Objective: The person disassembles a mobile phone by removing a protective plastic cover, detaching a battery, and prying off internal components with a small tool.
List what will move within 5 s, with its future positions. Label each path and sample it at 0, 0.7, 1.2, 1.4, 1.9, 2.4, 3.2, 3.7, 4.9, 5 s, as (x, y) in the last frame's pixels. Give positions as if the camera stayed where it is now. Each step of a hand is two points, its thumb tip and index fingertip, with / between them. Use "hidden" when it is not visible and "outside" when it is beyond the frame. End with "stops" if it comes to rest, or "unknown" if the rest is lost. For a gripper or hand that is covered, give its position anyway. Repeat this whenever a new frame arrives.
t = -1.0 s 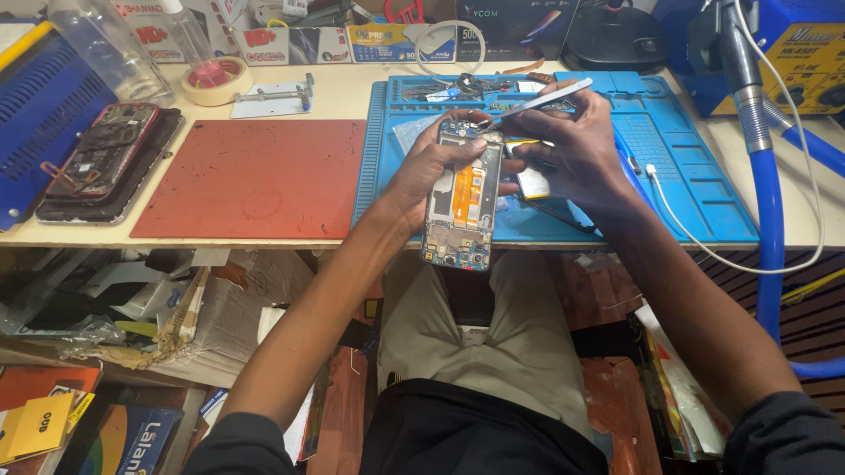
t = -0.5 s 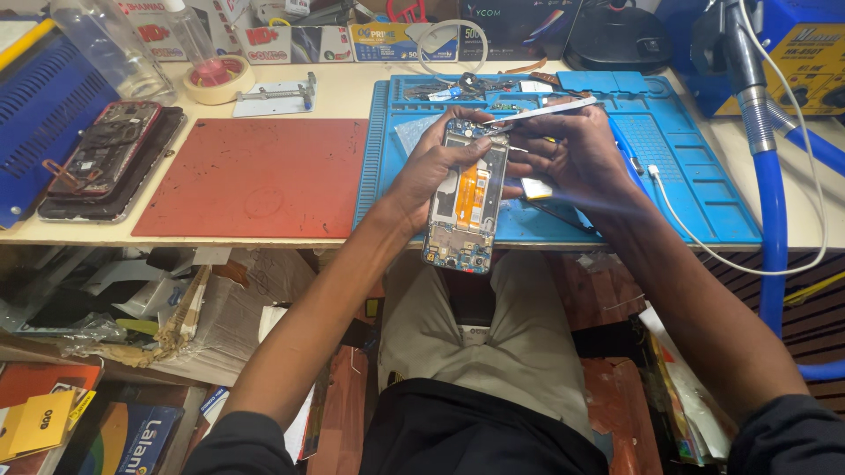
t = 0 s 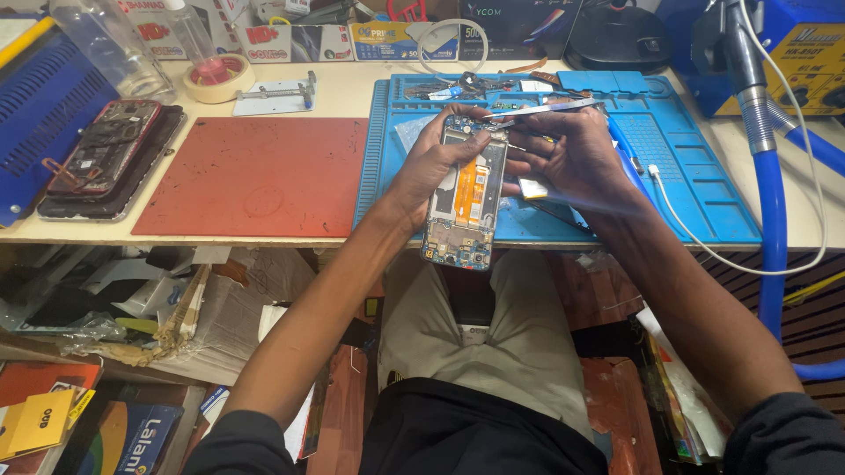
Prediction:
opened phone chassis with orange flex cable: (465, 194) (467, 189) (467, 188) (468, 190) (466, 188) (464, 188) (441, 175) (443, 176) (450, 190) (450, 191)
metal tweezers: (541, 108) (544, 101) (544, 104) (540, 108) (553, 108) (562, 101) (556, 80) (520, 128) hidden hidden
small phone circuit board: (471, 127) (471, 122) (471, 120) (471, 122) (473, 120) (473, 111) (434, 105) (434, 111) (483, 116) (482, 117)
left hand: (486, 133)/(488, 113) (483, 136)/(477, 112) (487, 130)/(481, 110) (491, 134)/(484, 111) (488, 132)/(488, 109) (484, 130)/(483, 111) (446, 122)/(456, 119) (445, 136)/(440, 111) (452, 103)/(470, 130) (456, 107)/(474, 131)
right hand: (530, 118)/(522, 112) (533, 114)/(551, 93) (535, 107)/(554, 92) (530, 111)/(550, 94) (530, 106)/(559, 95) (524, 93)/(565, 86) (552, 99)/(547, 67) (546, 132)/(540, 133) (501, 126)/(500, 110) (499, 127)/(502, 111)

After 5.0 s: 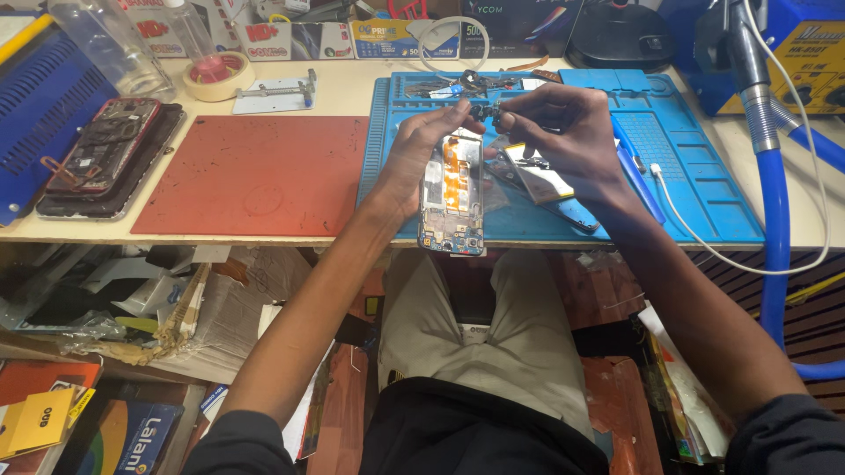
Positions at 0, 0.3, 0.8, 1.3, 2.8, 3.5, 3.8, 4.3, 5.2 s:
opened phone chassis with orange flex cable: (453, 189) (452, 187) (451, 184) (453, 184) (450, 193) (487, 172) (491, 173) (488, 177) (465, 169)
small phone circuit board: (486, 115) (496, 117) (546, 110) (549, 121) (562, 124) (572, 144) (565, 149) (550, 149) hidden
left hand: (459, 104)/(478, 128) (457, 99)/(482, 110) (446, 121)/(468, 95) (457, 132)/(467, 109) (489, 158)/(474, 106) (493, 207)/(518, 108) (492, 210)/(530, 117) (488, 216)/(507, 127) (458, 204)/(491, 106)
right hand: (503, 124)/(505, 109) (502, 126)/(502, 115) (527, 110)/(534, 96) (542, 118)/(539, 109) (549, 127)/(547, 114) (559, 130)/(563, 126) (556, 145)/(568, 128) (553, 165)/(547, 135) (521, 194)/(504, 111)

